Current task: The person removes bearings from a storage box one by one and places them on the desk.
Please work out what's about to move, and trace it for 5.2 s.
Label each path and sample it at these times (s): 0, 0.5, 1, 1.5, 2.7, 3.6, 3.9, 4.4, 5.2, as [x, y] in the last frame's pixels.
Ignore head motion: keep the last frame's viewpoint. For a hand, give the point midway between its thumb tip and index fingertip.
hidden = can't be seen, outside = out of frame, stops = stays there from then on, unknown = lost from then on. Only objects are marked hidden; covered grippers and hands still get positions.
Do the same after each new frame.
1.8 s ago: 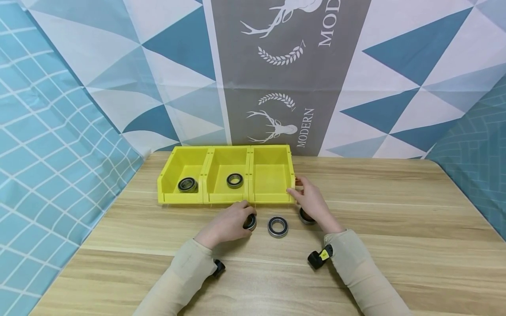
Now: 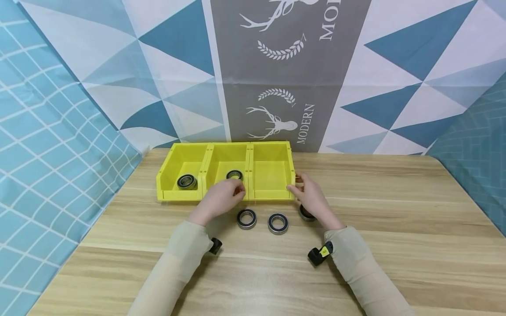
left hand: [239, 195] [236, 180] [235, 171] [236, 176] [237, 178] [234, 179] stops

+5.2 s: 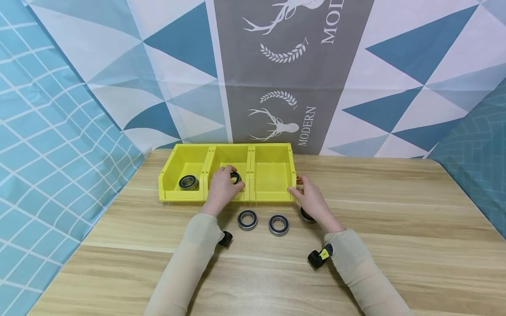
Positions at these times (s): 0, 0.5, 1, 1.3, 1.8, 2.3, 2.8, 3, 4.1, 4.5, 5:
black and silver ball bearing: [234, 178] [233, 179] [233, 186] [231, 191] [228, 198] [225, 205] [221, 210] [221, 213] [222, 217] stops
left hand: [234, 177] [233, 178] [233, 186] [231, 191] [228, 199] [226, 209] [222, 216] [223, 219] [225, 225] [225, 224] [211, 206]

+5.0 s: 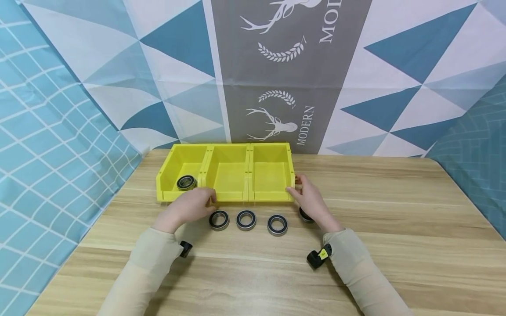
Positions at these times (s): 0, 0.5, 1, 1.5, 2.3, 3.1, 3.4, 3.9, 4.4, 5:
black and silver ball bearing: [185, 182] [185, 182] [185, 182] [192, 180] [192, 179] [190, 179] [188, 179] [186, 178] [182, 185] [188, 202]
left hand: [209, 207] [188, 184] [186, 178] [189, 182] [188, 181] [188, 180] [188, 180] [185, 180] [182, 186] [190, 207]

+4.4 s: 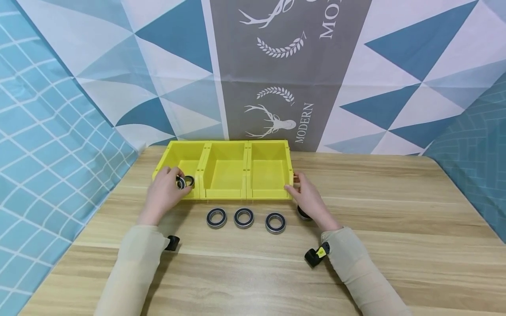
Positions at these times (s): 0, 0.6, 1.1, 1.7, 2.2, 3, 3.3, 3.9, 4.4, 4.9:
black and silver ball bearing: [179, 183] [185, 200] [191, 210] [193, 214] [193, 215] [188, 219] stops
left hand: [179, 184] [187, 206] [191, 220] [193, 219] [193, 219] [188, 207] [181, 190] [182, 178] [186, 180] [184, 183]

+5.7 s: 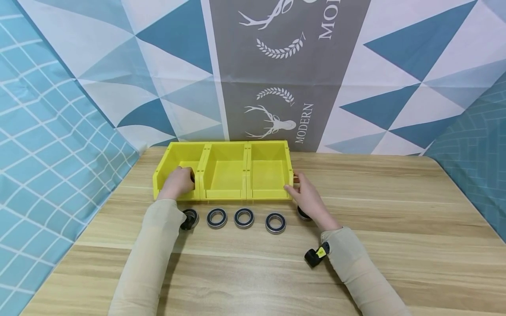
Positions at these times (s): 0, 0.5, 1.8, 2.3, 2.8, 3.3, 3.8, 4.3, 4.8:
black and silver ball bearing: [191, 177] [190, 178] [183, 178] [191, 185] [204, 199] [221, 218] [230, 235] [232, 240] [232, 241]
left hand: [185, 181] [185, 179] [181, 176] [192, 184] [207, 200] [224, 223] [231, 243] [232, 248] [232, 248]

